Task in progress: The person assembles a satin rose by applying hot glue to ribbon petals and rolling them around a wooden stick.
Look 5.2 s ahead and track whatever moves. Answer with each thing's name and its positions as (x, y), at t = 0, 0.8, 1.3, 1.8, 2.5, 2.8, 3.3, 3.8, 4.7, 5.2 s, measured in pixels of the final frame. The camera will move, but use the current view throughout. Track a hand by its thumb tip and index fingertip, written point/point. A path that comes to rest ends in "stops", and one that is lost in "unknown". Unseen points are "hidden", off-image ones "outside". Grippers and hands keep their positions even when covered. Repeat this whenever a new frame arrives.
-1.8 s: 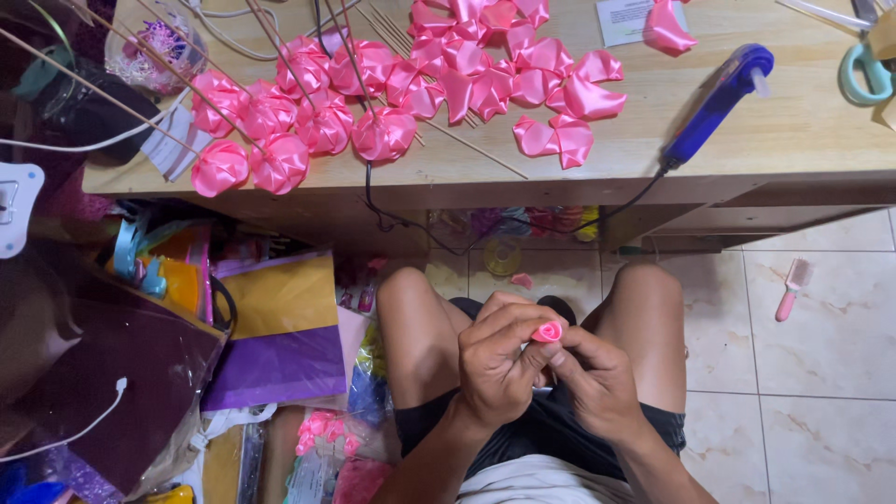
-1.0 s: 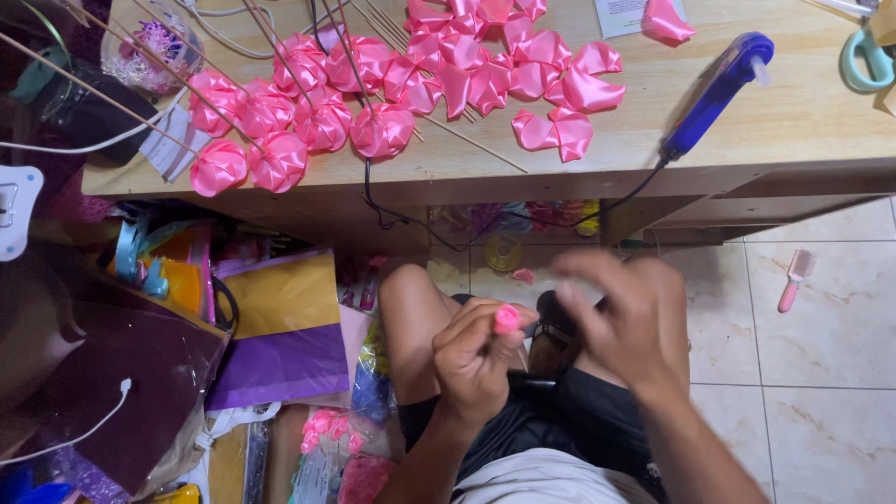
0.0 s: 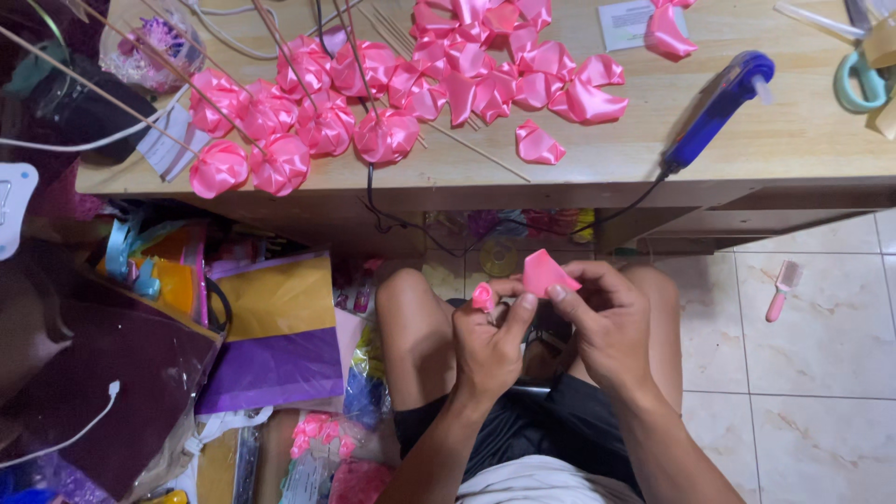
pink satin rose on a wooden stick: (483, 297) (441, 294) (437, 308) (440, 300) (430, 302) (432, 307) (442, 311) (438, 308) (423, 314) (454, 323)
pink ribbon petal: (546, 274) (511, 283) (514, 295) (516, 285) (497, 271) (500, 274) (506, 277) (500, 272) (504, 283) (516, 296)
blue hot glue gun: (721, 106) (769, 99) (798, 30) (675, 266) (610, 320) (608, 309) (605, 309) (593, 319) (716, 178) (693, 114)
left hand: (531, 299)/(532, 293) (497, 300)/(492, 282) (501, 305)/(497, 290) (505, 299)/(499, 282) (484, 287)/(476, 267) (485, 291)/(480, 272) (493, 294)/(491, 278) (489, 288)/(487, 273) (488, 300)/(487, 285) (502, 310)/(505, 298)
right hand: (554, 284)/(565, 264) (723, 154)/(726, 143) (744, 38)/(757, 24) (645, 298)/(640, 276) (599, 349)/(591, 337) (602, 340)/(592, 327) (599, 341)/(592, 326) (592, 353)/(588, 336) (689, 205)/(698, 210) (658, 154)/(738, 125)

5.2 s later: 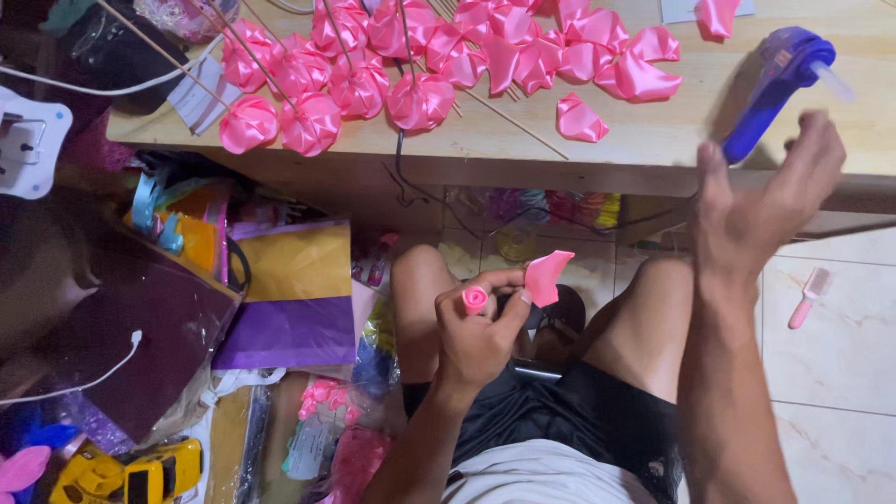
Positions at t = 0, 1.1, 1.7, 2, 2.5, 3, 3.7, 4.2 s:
pink satin rose on a wooden stick: (475, 300) (599, 293) (543, 311) (533, 314) (536, 307) (535, 308) (528, 308) (549, 321)
pink ribbon petal: (546, 276) (520, 274) (528, 306) (534, 300) (538, 310) (542, 303) (548, 307) (557, 323)
left hand: (526, 290)/(530, 279) (508, 294)/(507, 295) (518, 317)/(513, 318) (524, 319)/(522, 319) (528, 327)/(528, 313) (556, 329)/(532, 310) (540, 318)/(512, 287) (564, 341)/(542, 295)
right hand: (709, 138)/(804, 110) (600, 308)/(606, 277) (556, 314)/(554, 310) (549, 318)/(547, 316) (549, 321)/(547, 318) (549, 324)/(545, 320) (544, 334)/(546, 326) (569, 328)/(565, 318)

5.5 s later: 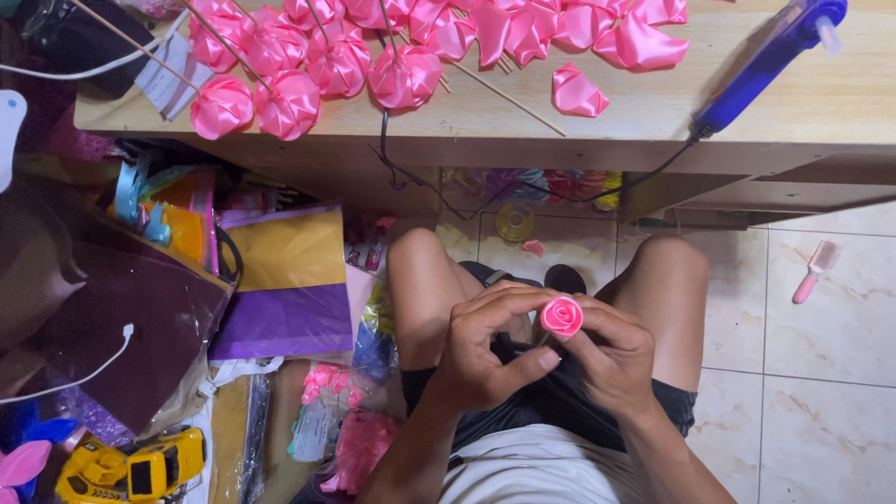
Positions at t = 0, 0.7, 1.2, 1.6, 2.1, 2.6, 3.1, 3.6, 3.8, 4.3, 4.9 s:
pink satin rose on a wooden stick: (561, 316) (485, 279) (475, 289) (504, 291) (474, 289) (439, 277) (450, 281) (455, 286) (454, 287) (449, 284) (437, 280)
pink ribbon petal: (577, 92) (577, 92) (614, 158) (555, 300) (524, 274) (499, 259) (510, 264) (515, 269) (514, 268) (510, 266) (499, 257)
blue hot glue gun: (770, 63) (770, 63) (770, 63) (770, 63) (801, 36) (702, 237) (631, 302) (629, 301) (628, 300) (614, 310) (603, 321)
left hand: (561, 355)/(557, 301) (492, 298)/(499, 292) (528, 318)/(525, 288) (550, 300)/(545, 289) (521, 289)/(518, 280) (495, 272)/(486, 260) (503, 276)/(493, 267) (510, 283)/(500, 273) (509, 283)/(499, 273) (505, 279)/(495, 270) (495, 271)/(486, 265)
right hand: (553, 329)/(549, 328) (580, 168)/(583, 130) (636, 170)/(635, 171) (576, 292)/(577, 278) (762, 62)/(766, 86) (675, 270)/(666, 253) (623, 335)/(616, 324) (621, 331)/(616, 320) (620, 329)/(611, 320) (609, 339)/(604, 335) (601, 350)/(595, 341)

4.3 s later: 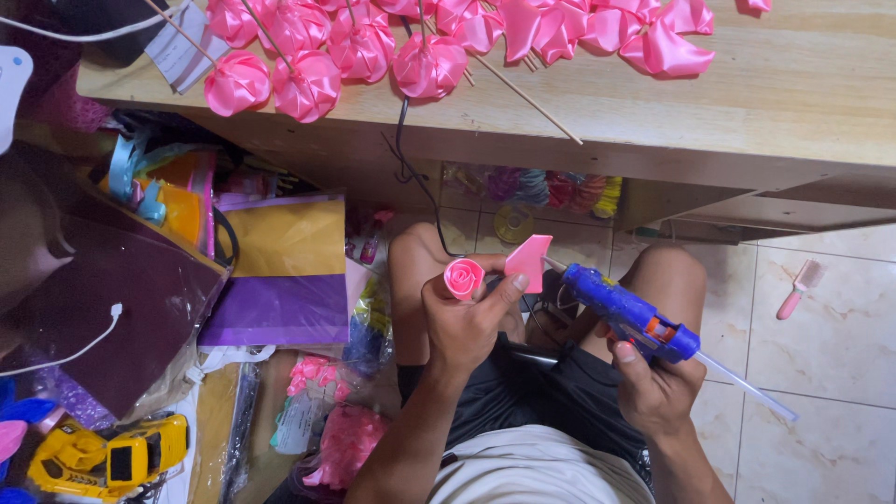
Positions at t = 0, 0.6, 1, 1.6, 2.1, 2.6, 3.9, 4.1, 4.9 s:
pink satin rose on a wooden stick: (463, 277) (451, 272) (447, 271) (500, 303) (512, 297) (546, 327) (675, 283) (588, 311) (571, 311)
pink ribbon petal: (528, 262) (517, 253) (514, 250) (567, 307) (575, 322) (598, 403) (540, 286) (546, 296) (554, 313)
blue hot glue gun: (629, 312) (616, 322) (609, 327) (861, 89) (824, 66) stops
left hand: (521, 275)/(511, 266) (511, 267)/(502, 260) (510, 266)/(501, 257) (557, 317)/(549, 306) (557, 332)/(554, 314) (590, 400)/(566, 363) (537, 298)/(536, 296) (549, 308)/(544, 303) (554, 342)/(561, 306)
right hand: (619, 340)/(612, 337) (609, 351)/(603, 342) (606, 356)/(601, 340) (819, 122)/(851, 79) (715, 174)/(769, 143) (546, 361)/(537, 333) (633, 298)/(623, 305) (568, 317)/(566, 317) (562, 323)/(556, 324)

